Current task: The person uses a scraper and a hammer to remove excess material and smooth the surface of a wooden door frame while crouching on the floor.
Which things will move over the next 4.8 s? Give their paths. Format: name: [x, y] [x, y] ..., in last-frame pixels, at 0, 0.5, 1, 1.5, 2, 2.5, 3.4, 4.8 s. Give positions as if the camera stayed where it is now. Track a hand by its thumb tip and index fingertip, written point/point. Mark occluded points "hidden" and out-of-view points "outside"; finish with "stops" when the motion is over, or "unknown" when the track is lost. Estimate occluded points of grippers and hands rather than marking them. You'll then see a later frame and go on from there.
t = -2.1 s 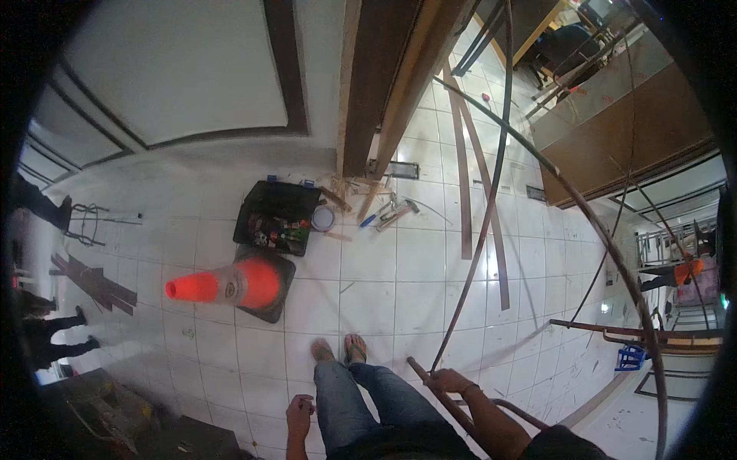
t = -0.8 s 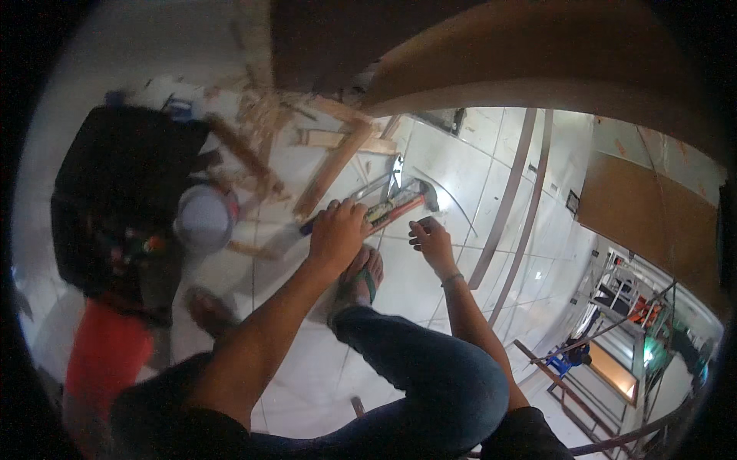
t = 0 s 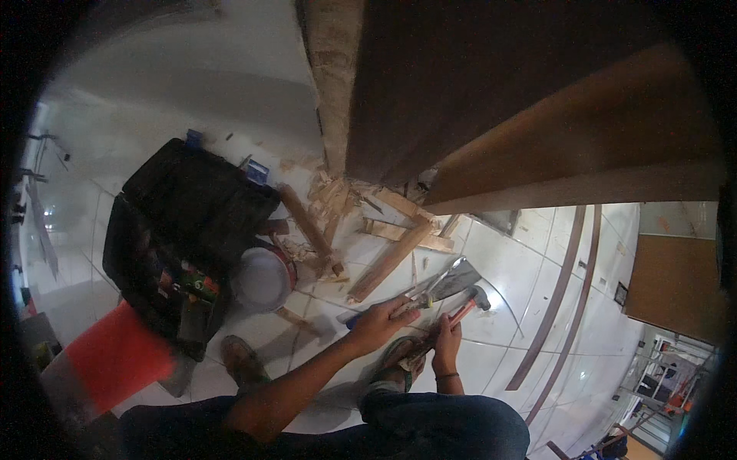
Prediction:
claw hammer with red handle: [454, 321] [448, 320] [447, 321] [456, 317] [455, 267] [389, 278] [423, 263] [418, 268]
metal scraper with dark handle: [428, 297] [394, 288] [396, 243] [393, 235] [404, 229] [346, 209] [388, 207] [382, 207]
left hand: [417, 313]/[411, 310] [395, 286]/[397, 278] [397, 242]/[399, 241] [406, 241]/[402, 238] [413, 240]/[408, 228] [354, 217]/[358, 211] [400, 213]/[398, 211] [385, 208]/[385, 205]
right hand: [450, 315]/[441, 319] [451, 317]/[445, 323] [452, 309]/[450, 307] [452, 307]/[445, 311] [457, 292]/[465, 266] [386, 273]/[382, 273] [426, 260]/[412, 264] [420, 262]/[411, 267]

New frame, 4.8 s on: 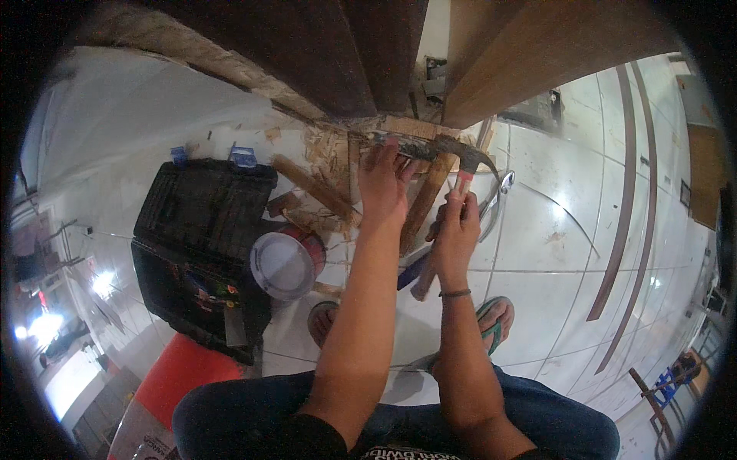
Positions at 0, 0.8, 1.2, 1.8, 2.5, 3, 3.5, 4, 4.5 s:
claw hammer with red handle: [456, 201] [453, 251] stops
metal scraper with dark handle: [389, 141] [377, 165] [334, 130] [327, 125] [345, 129] [333, 130] [338, 128] [321, 130] [329, 120]
left hand: [393, 141]/[394, 138] [384, 164]/[399, 171] [342, 159]/[353, 152] [347, 163]/[356, 156] [342, 165]/[351, 158] [337, 159]/[344, 152] [332, 160]/[341, 154] [335, 160]/[342, 154] [338, 159]/[348, 149]
right hand: [457, 193]/[449, 202] [401, 181]/[399, 155] [375, 150]/[354, 123] [363, 147]/[356, 138] [367, 147]/[353, 136] [359, 143]/[340, 131] [359, 143]/[349, 137] [343, 133]/[345, 135] [357, 136]/[351, 131]

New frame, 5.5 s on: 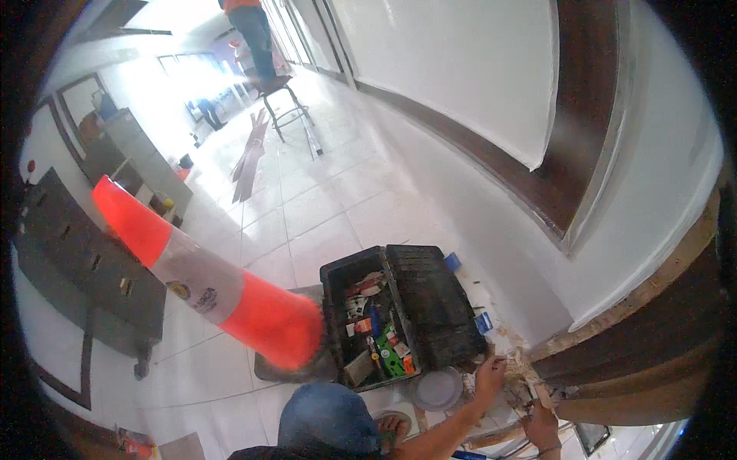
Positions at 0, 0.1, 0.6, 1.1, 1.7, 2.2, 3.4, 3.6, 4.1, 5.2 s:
metal scraper with dark handle: [530, 400] [536, 402] [541, 385] [538, 387] [536, 378] [547, 392] [531, 383] [536, 387] [536, 392] [546, 393]
left hand: [506, 363]/[504, 359] [517, 356]/[514, 353] [514, 357]/[518, 357] [511, 359]/[516, 361] [513, 362]/[514, 358] [526, 356]/[527, 353] [516, 353]/[517, 347] [521, 357]/[523, 351] [528, 355]/[530, 347] [538, 354]/[540, 344]
right hand: [529, 420]/[535, 405] [533, 417]/[542, 401] [537, 401]/[549, 390] [536, 400]/[546, 391] [539, 391]/[546, 379] [547, 409]/[554, 398] [528, 397]/[539, 386] [532, 401]/[543, 390] [531, 403]/[541, 394] [539, 403]/[553, 394]

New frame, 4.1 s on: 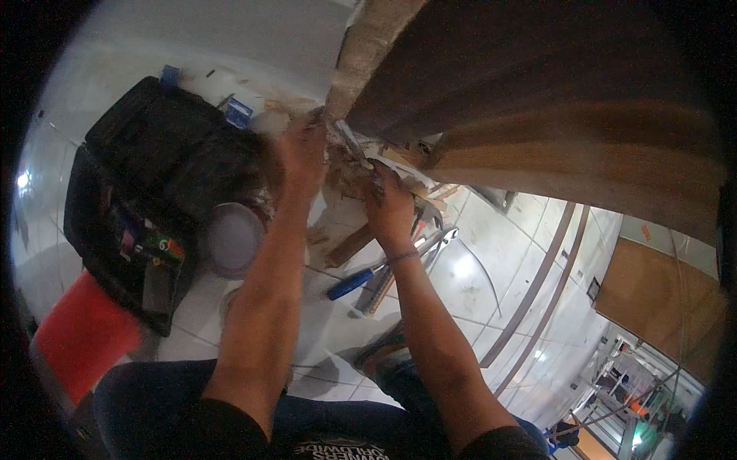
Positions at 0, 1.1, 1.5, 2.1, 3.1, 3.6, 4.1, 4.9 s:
claw hammer with red handle: [383, 282] [383, 282] [383, 282] [383, 282] [383, 282] [383, 282] [383, 282] [410, 264]
metal scraper with dark handle: [367, 166] [384, 161] [382, 166] [377, 161] [380, 157] [397, 156] [396, 160] [393, 161]
left hand: [323, 125]/[322, 113] [335, 117]/[330, 103] [334, 121]/[328, 103] [330, 119]/[324, 108] [343, 120]/[325, 109] [352, 138]/[335, 136] [407, 167]/[408, 166] [411, 166]/[408, 161]
right hand: [370, 184]/[377, 165] [381, 179]/[394, 158] [379, 180]/[393, 167] [381, 175]/[389, 153] [383, 171]/[390, 152] [403, 171]/[411, 156] [402, 176]/[422, 166] [430, 251]/[424, 246]

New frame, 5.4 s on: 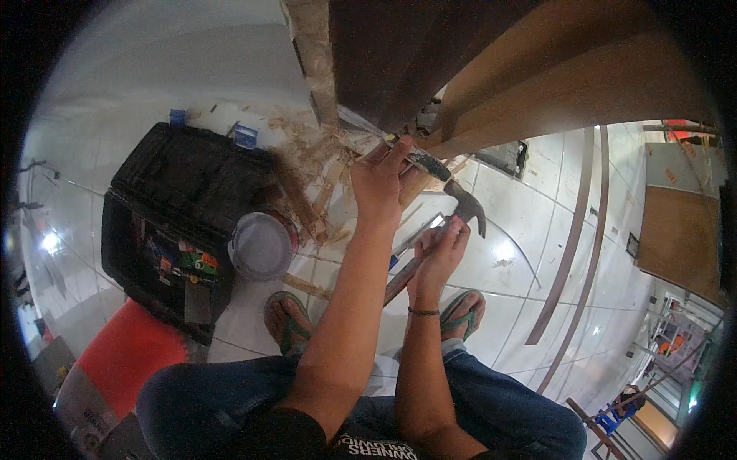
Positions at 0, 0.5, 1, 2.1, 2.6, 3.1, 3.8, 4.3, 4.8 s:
metal scraper with dark handle: [395, 141] [395, 138] [392, 135] [393, 133] [378, 128] [394, 130] [401, 134] [394, 133] [381, 131]
left hand: [408, 141]/[407, 140] [410, 140]/[407, 138] [401, 137]/[398, 137] [411, 135]/[408, 136] [400, 130]/[395, 129] [411, 134]/[411, 134] [412, 135]/[413, 138] [407, 135]/[413, 142] [390, 131]/[396, 135]
right hand: [457, 223]/[447, 221] [465, 220]/[454, 218] [467, 216]/[456, 214] [466, 218]/[453, 216] [459, 207]/[449, 207] [466, 215]/[453, 213] [462, 213]/[448, 213] [462, 223]/[451, 219] [457, 224]/[444, 221]

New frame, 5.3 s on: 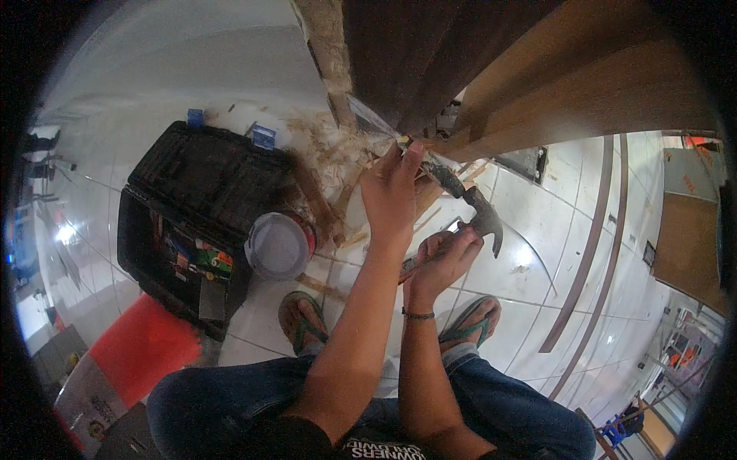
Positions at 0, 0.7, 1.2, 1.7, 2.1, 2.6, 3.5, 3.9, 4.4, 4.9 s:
metal scraper with dark handle: [407, 143] [391, 134] [402, 144] [403, 140] [405, 143] [405, 142] [418, 139] [404, 138] [408, 140] [413, 133]
left hand: [418, 148]/[421, 149] [404, 139]/[412, 140] [415, 148]/[422, 151] [407, 141]/[414, 143] [415, 147]/[422, 148] [414, 144]/[422, 148] [431, 146]/[429, 145] [415, 140]/[423, 147] [424, 144]/[422, 144] [420, 134]/[425, 136]

